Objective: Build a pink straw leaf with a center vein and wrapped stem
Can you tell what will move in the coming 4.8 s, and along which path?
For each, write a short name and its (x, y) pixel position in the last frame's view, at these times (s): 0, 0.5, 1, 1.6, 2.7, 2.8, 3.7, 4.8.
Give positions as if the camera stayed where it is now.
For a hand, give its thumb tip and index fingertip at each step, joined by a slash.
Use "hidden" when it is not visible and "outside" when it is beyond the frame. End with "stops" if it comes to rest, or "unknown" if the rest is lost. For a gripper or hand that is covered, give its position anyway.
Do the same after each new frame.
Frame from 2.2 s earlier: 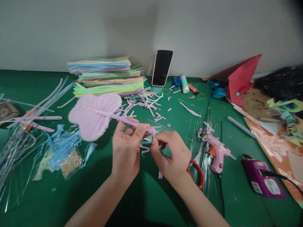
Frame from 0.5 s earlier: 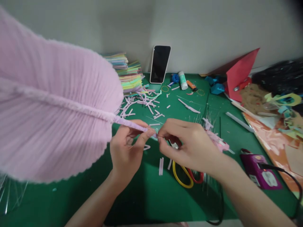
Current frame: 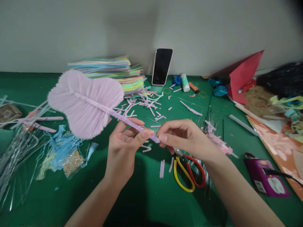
pink pipe-cleaner leaf with wrapped stem: (88, 102) (103, 92) (105, 89) (105, 82) (140, 92) (143, 96) (147, 110) (148, 143)
left hand: (150, 130)/(141, 124) (156, 137)/(147, 129) (154, 133)/(145, 125) (159, 134)/(152, 125) (156, 138)/(155, 128) (151, 129)/(153, 121) (145, 125)/(149, 129) (115, 116)/(135, 118)
right hand: (157, 140)/(158, 143) (159, 146)/(159, 150) (160, 143)/(155, 150) (162, 142)/(160, 141) (150, 146)/(149, 151) (150, 147)/(148, 152) (143, 142)/(143, 140) (175, 150)/(173, 157)

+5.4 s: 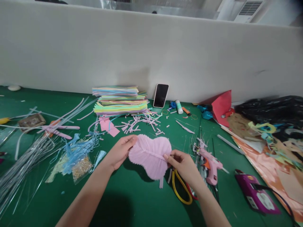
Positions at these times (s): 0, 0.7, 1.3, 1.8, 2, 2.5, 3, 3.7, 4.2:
pink pipe-cleaner leaf with wrapped stem: (150, 155) (150, 159) (156, 148) (153, 145) (151, 145) (145, 134) (142, 145) (135, 132) (143, 153)
left hand: (140, 137)/(143, 142) (148, 152)/(147, 150) (147, 143)/(147, 140) (152, 152)/(152, 147) (144, 138)/(150, 142) (125, 132)/(141, 128) (141, 139)/(142, 136) (131, 135)/(131, 134) (138, 142)/(139, 147)
right hand: (163, 154)/(167, 161) (157, 168)/(153, 154) (163, 151)/(161, 147) (163, 146)/(156, 149) (163, 146)/(156, 148) (147, 155)/(148, 140) (156, 145)/(154, 147) (167, 157)/(164, 157) (153, 145)/(155, 152)

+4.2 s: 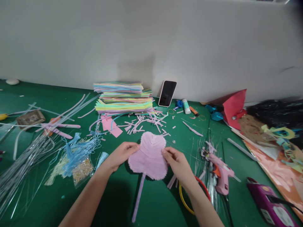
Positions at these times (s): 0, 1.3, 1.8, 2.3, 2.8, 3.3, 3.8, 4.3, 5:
pink pipe-cleaner leaf with wrapped stem: (149, 158) (136, 158) (136, 158) (136, 158) (136, 158) (136, 158) (138, 159) (137, 167) (137, 176)
long pink pipe cleaner: hidden hidden (188, 106) (180, 134) (163, 133) (172, 148) (178, 138) (177, 143) (172, 139)
left hand: (143, 145)/(144, 151) (139, 113)/(144, 108) (133, 112)/(142, 108) (152, 121)/(164, 130) (134, 143)/(131, 153) (142, 144)/(140, 152) (136, 136)/(137, 134) (137, 148)/(138, 140) (138, 153)/(140, 149)
right hand: (160, 150)/(161, 157) (154, 107)/(155, 109) (223, 103)/(227, 107) (226, 120)/(232, 125) (194, 121)/(198, 126) (149, 148)/(148, 143) (158, 133)/(158, 138) (152, 139)/(153, 142) (149, 143)/(151, 146)

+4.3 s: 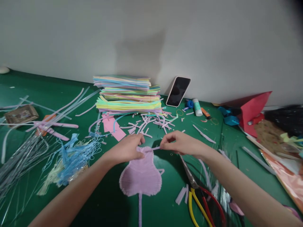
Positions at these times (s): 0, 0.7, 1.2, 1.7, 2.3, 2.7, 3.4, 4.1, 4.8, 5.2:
pink pipe-cleaner leaf with wrapped stem: (141, 175) (142, 187) (148, 188) (149, 188) (151, 187) (150, 188) (146, 187) (145, 186) (145, 188) (143, 185)
long pink pipe cleaner: (192, 154) (186, 150) (170, 146) (172, 146) (166, 154) (165, 154) (164, 156) (179, 202) (174, 206) (169, 203)
left hand: (142, 155)/(143, 145) (144, 164)/(146, 156) (153, 165)/(153, 158) (156, 161)/(155, 162) (158, 158)/(154, 163) (158, 159)/(156, 161) (152, 157)/(150, 160) (152, 156)/(148, 160) (147, 161)/(144, 162) (148, 157)/(144, 159)
right hand: (161, 147)/(162, 150) (157, 153)/(159, 155) (160, 156)/(163, 158) (162, 154)/(164, 156) (164, 156)/(163, 159) (163, 156)/(163, 158) (161, 158)/(163, 161) (156, 158)/(160, 161) (155, 156)/(158, 163) (156, 162)/(155, 163)

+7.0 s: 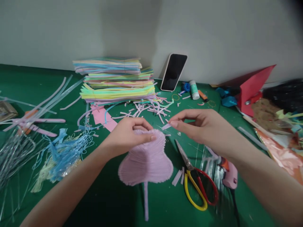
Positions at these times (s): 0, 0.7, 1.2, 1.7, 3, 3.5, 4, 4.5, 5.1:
pink pipe-cleaner leaf with wrapped stem: (146, 160) (148, 160) (148, 157) (146, 148) (155, 155) (152, 150) stops
long pink pipe cleaner: (206, 146) (203, 157) (199, 156) (188, 147) (183, 167) (176, 169) (174, 188) (170, 198) (170, 196)
left hand: (160, 138)/(154, 134) (165, 140)/(161, 136) (160, 130)/(157, 132) (154, 120)/(152, 122) (132, 162)/(140, 164) (124, 141)/(134, 151) (134, 144)/(133, 149) (136, 146)/(136, 148) (137, 146)/(136, 146)
right hand: (170, 124)/(170, 127) (164, 132)/(166, 135) (165, 126)/(163, 133) (165, 132)/(159, 120) (156, 179)/(145, 170) (149, 165)/(138, 157) (144, 166)/(135, 157) (142, 171)/(132, 159) (143, 172)/(135, 162)

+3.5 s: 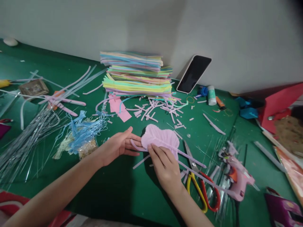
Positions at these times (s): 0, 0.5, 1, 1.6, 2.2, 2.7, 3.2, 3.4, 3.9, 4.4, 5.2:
pink pipe-cleaner leaf with wrapped stem: (161, 143) (159, 143) (159, 143) (160, 144) (160, 140) (161, 140) (170, 130) (152, 101) (158, 154) (162, 145) (142, 151)
long pink pipe cleaner: (182, 165) (178, 182) (172, 190) (171, 190) (182, 183) (179, 166) (187, 170) (221, 161) (235, 184) (208, 184) (208, 184)
pink hot glue gun: (240, 176) (240, 176) (240, 176) (240, 176) (240, 176) (240, 176) (240, 176) (240, 176) (240, 176) (240, 176) (278, 178)
left hand: (137, 129)/(143, 141) (144, 134)/(142, 139) (146, 137)/(145, 139) (146, 137)/(145, 138) (146, 136)/(143, 139) (143, 127)/(145, 122) (147, 119)/(149, 120) (142, 79)/(139, 84) (177, 138)/(171, 135) (180, 130)/(175, 131) (158, 136)/(151, 139)
right hand: (156, 156)/(146, 147) (151, 156)/(144, 147) (148, 160)/(140, 148) (149, 162)/(143, 151) (155, 159)/(149, 152) (156, 162)/(151, 160) (191, 173)/(188, 172) (226, 160)/(220, 161) (246, 173)/(236, 177) (201, 153)/(201, 158) (248, 175)/(272, 186)

